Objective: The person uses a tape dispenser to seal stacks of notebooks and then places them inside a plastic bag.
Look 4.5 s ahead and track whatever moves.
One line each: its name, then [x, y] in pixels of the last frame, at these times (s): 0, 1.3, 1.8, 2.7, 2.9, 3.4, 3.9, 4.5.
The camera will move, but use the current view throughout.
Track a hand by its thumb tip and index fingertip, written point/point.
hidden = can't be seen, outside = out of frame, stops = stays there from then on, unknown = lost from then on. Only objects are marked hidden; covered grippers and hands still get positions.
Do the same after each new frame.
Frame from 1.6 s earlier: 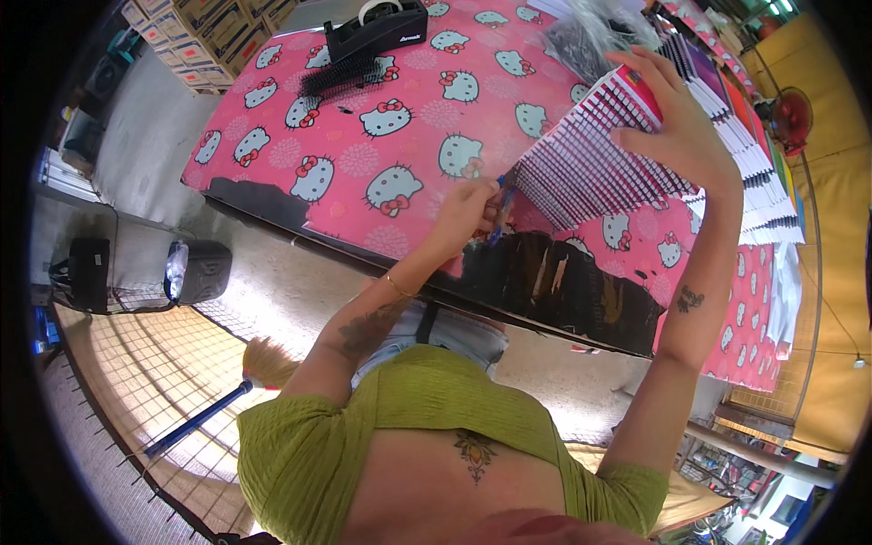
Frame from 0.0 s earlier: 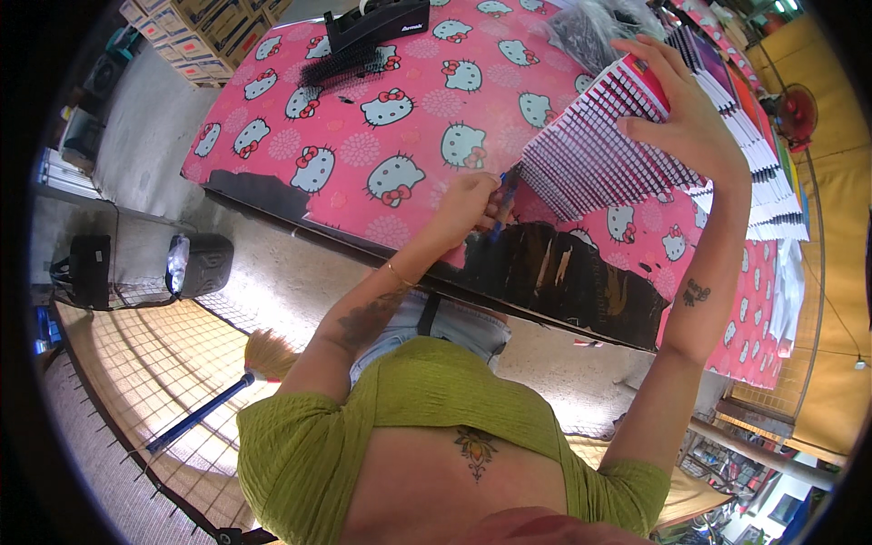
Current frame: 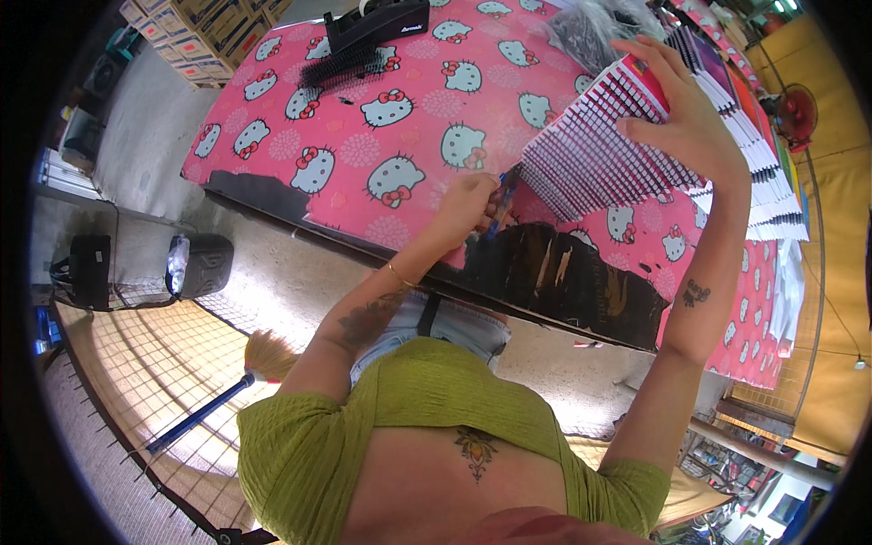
stack of pink spiral notebooks: [606, 147] [601, 146] [597, 171] [605, 151] [600, 145] stops
left hand: [494, 180]/[503, 191] [491, 178]/[498, 196] [500, 181]/[494, 178] [494, 185]/[500, 202] [490, 179]/[497, 199] [498, 182]/[491, 188] [489, 171]/[491, 186] [508, 191]/[497, 181]

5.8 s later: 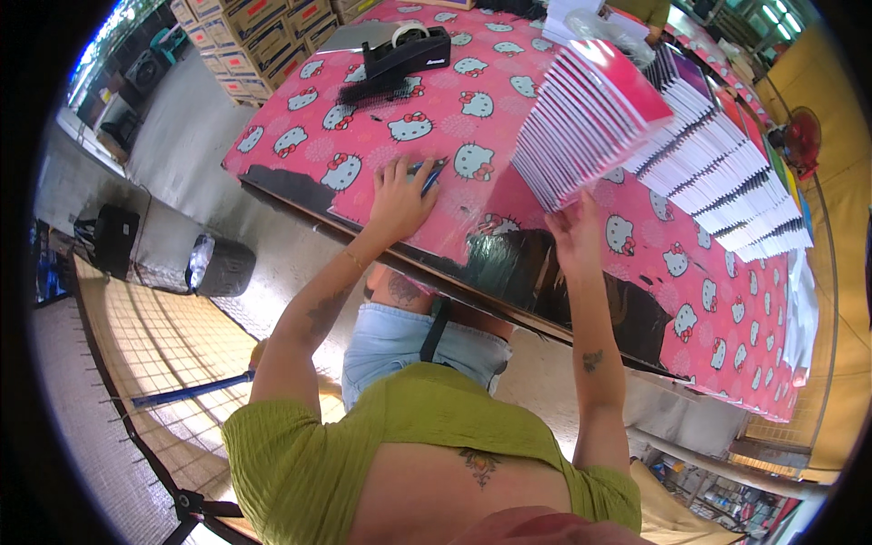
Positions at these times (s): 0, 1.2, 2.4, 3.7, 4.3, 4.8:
blue-handled cutting pliers: [431, 173] [442, 189] [442, 189] [438, 176] [448, 176] [438, 171]
stack of pink spiral notebooks: [586, 123] [534, 25] stops
bunch of black spiral coils: [375, 93] [375, 93] [446, 39] [424, 36] stops
green plastic stool: hidden hidden [403, 282] [468, 358] [521, 361] [519, 364]
left hand: [437, 188]/[432, 156] [432, 175]/[434, 127] [449, 36]/[447, 32] [426, 206]/[444, 166] [427, 201]/[444, 160] [431, 192]/[448, 161]
right hand: [587, 192]/[577, 188] [564, 97]/[559, 104] [485, 191]/[498, 179] [448, 380]/[444, 371] [504, 374]/[501, 369] [455, 365]/[450, 365]

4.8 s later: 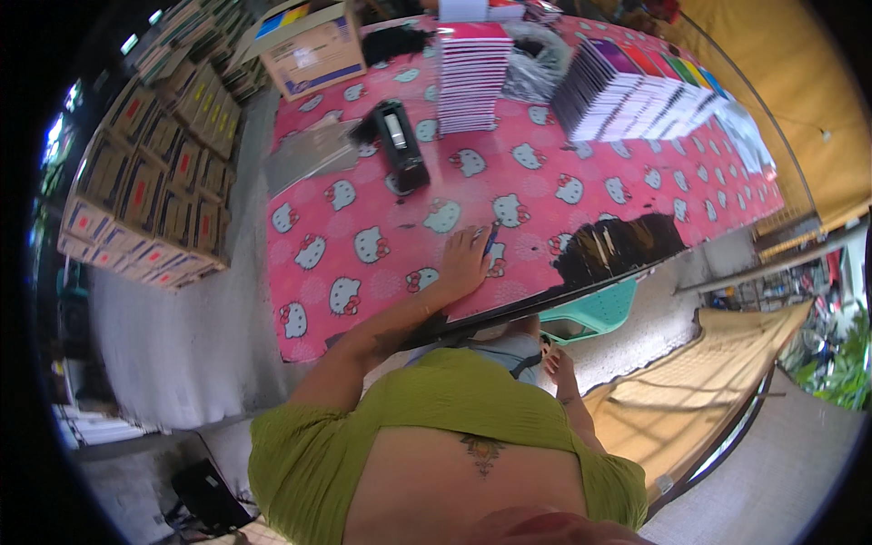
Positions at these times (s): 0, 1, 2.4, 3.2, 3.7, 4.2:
blue-handled cutting pliers: [488, 238] [435, 240] stops
left hand: [490, 255]/[487, 226] [146, 381]/[121, 404] unknown
right hand: [557, 346]/[552, 349] [413, 277]/[399, 264] [292, 347]/[285, 332] stops

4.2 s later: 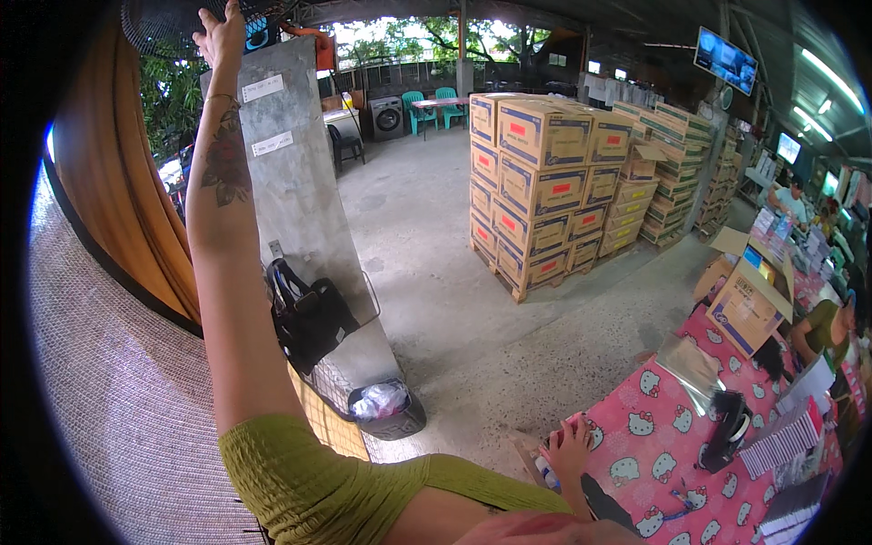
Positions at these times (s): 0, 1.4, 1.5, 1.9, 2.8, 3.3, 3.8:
blue-handled cutting pliers: [680, 503] [699, 508] [719, 488] [749, 416] stops
black tape dispenser: [726, 436] [726, 436] [726, 436] [726, 436] [726, 436] [731, 448] [727, 459]
left hand: outside/[196, 11] [714, 496]/[723, 480] [730, 475]/[736, 462] [759, 410]/[761, 404] [734, 410]/[727, 396] [717, 476]/[721, 446] [700, 544]/[714, 521]
right hand: [555, 436]/[564, 425] outside outside outside outside outside outside

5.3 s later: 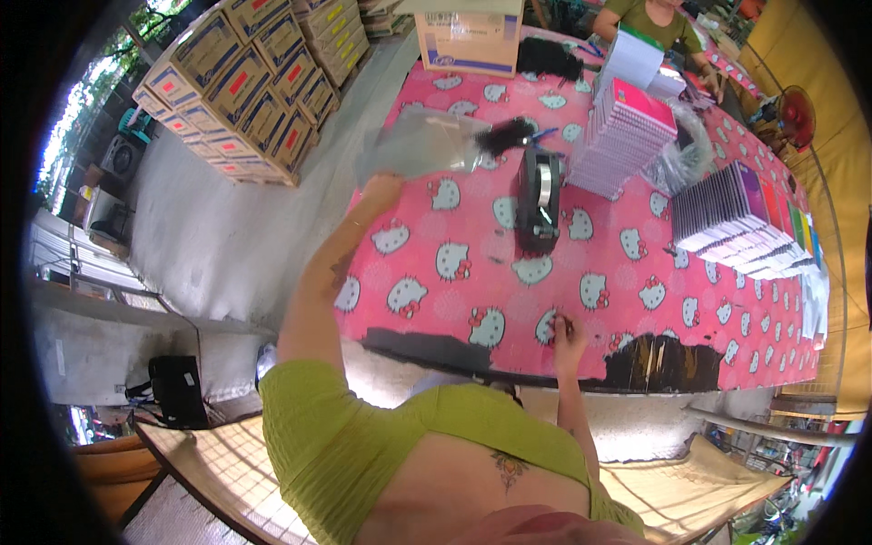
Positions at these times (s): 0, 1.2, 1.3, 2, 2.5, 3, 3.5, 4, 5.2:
clear plastic bag: [416, 147] [507, 429] [508, 387] [777, 251] [800, 332] [818, 322] [761, 402] [728, 354] [625, 289]
left hand: [396, 189]/[398, 181] [463, 366]/[456, 344] [466, 354]/[458, 329] [739, 327]/[754, 312] [768, 330]/[776, 323] [788, 339]/[793, 330] [744, 387]/[745, 372] [705, 376]/[717, 355] [586, 227]/[590, 205]
right hand: [560, 318]/[558, 312] [600, 381]/[595, 372] [613, 384]/[609, 375] [679, 479]/[682, 471] [645, 493]/[646, 490] [697, 465]/[697, 461] [760, 421]/[758, 399] [730, 346]/[715, 334] [658, 365]/[653, 356]

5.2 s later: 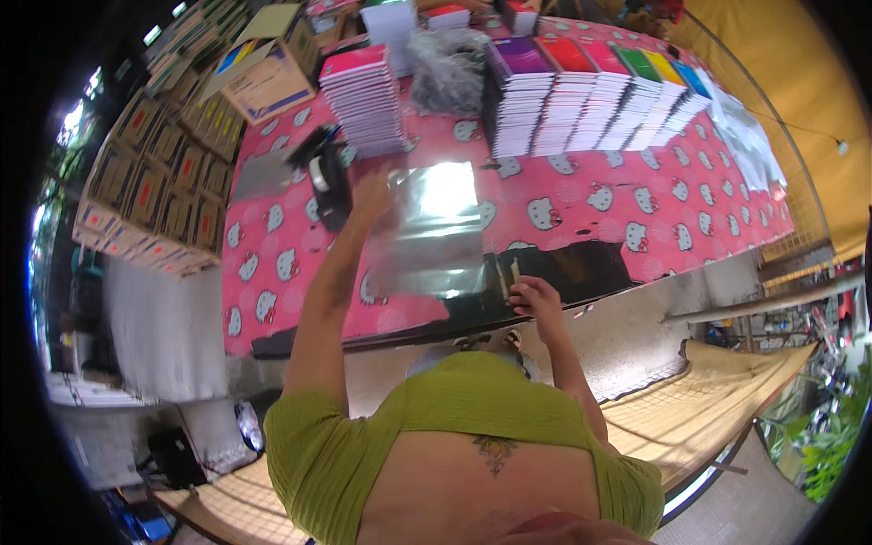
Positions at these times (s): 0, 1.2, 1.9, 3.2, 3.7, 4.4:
blue spiral notebook: [691, 80] [670, 166] [656, 205] stops
yellow spiral notebook: [665, 69] [715, 84] [637, 210] hidden hidden hidden
green spiral notebook: [638, 63] hidden [651, 106] hidden hidden hidden
pink spiral notebook: [605, 59] [605, 59] [631, 60] [660, 214] [660, 214] hidden
yellow spiral notebook: hidden hidden [667, 68] [667, 68] [675, 133] [646, 227]
green spiral notebook: hidden hidden [636, 65] [636, 65] [652, 67] [636, 205]
purple spiral notebook: [519, 56] [519, 56] [519, 56] [519, 56] [519, 56] [540, 59]
left hand: [391, 188]/[387, 167] [691, 80]/[685, 78] [619, 79]/[622, 58] [642, 167]/[630, 159] [632, 99]/[642, 85] [527, 77]/[534, 58]
right hand: [523, 285]/[521, 278] [662, 199]/[662, 188] [647, 145]/[639, 124] [650, 158]/[645, 140] [677, 153]/[676, 141] [703, 122]/[700, 109]

